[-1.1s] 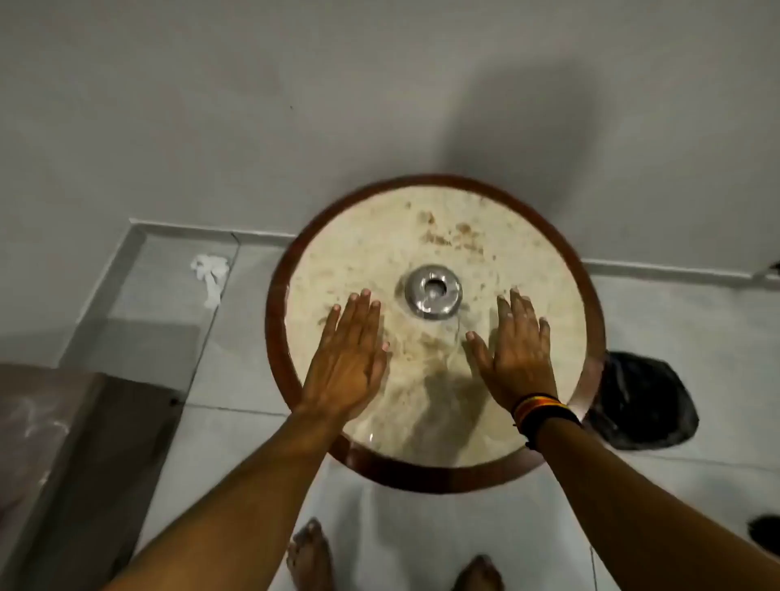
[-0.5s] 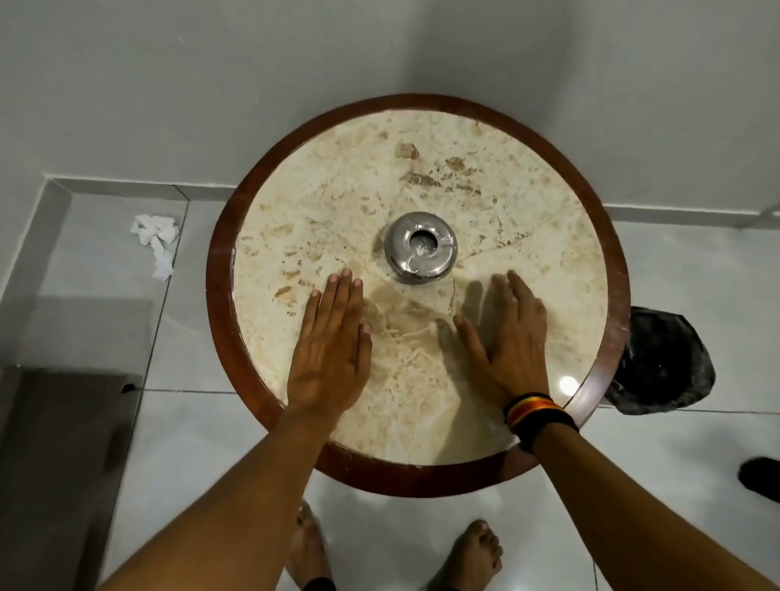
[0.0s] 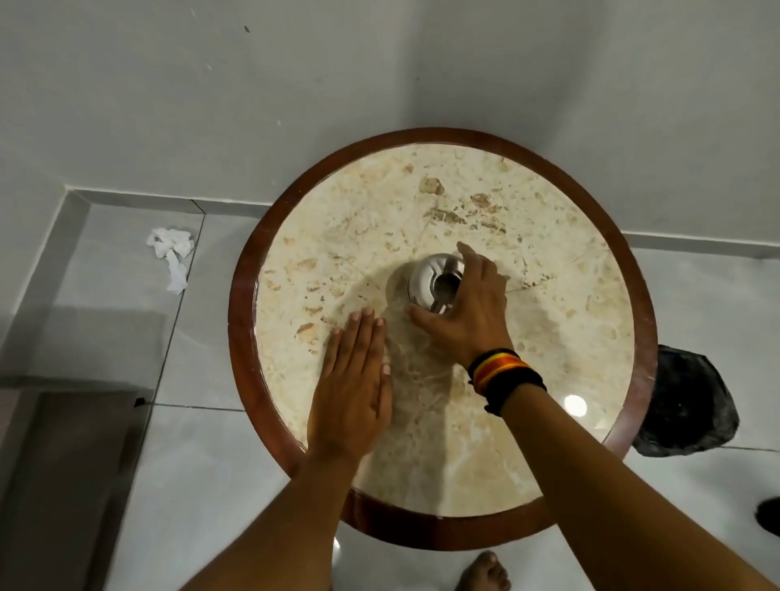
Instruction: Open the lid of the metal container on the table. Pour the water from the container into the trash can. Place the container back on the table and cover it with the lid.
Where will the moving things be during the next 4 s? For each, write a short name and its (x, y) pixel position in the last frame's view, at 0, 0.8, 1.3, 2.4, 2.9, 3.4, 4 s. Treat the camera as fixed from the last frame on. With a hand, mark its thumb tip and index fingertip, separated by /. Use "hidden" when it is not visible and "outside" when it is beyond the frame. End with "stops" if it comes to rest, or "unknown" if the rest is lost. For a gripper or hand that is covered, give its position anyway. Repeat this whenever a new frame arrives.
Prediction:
round steel lid with center hole: (444, 284) (492, 227) (493, 230) (493, 230) (493, 230) (493, 230) (487, 224)
shallow round steel container: (439, 290) (439, 290) (495, 317) (689, 425) (623, 311) (452, 324) (455, 325)
left hand: (383, 362)/(374, 321) (383, 365)/(376, 321) (402, 371)/(399, 322) (451, 363)/(449, 315) (442, 358)/(438, 313) (411, 355)/(395, 311) (421, 355)/(401, 310)
right hand: (411, 304)/(460, 245) (466, 254)/(480, 235) (506, 373)/(497, 360) (695, 440)/(690, 442) (651, 360)/(642, 355) (476, 369)/(469, 351) (463, 252)/(494, 200)

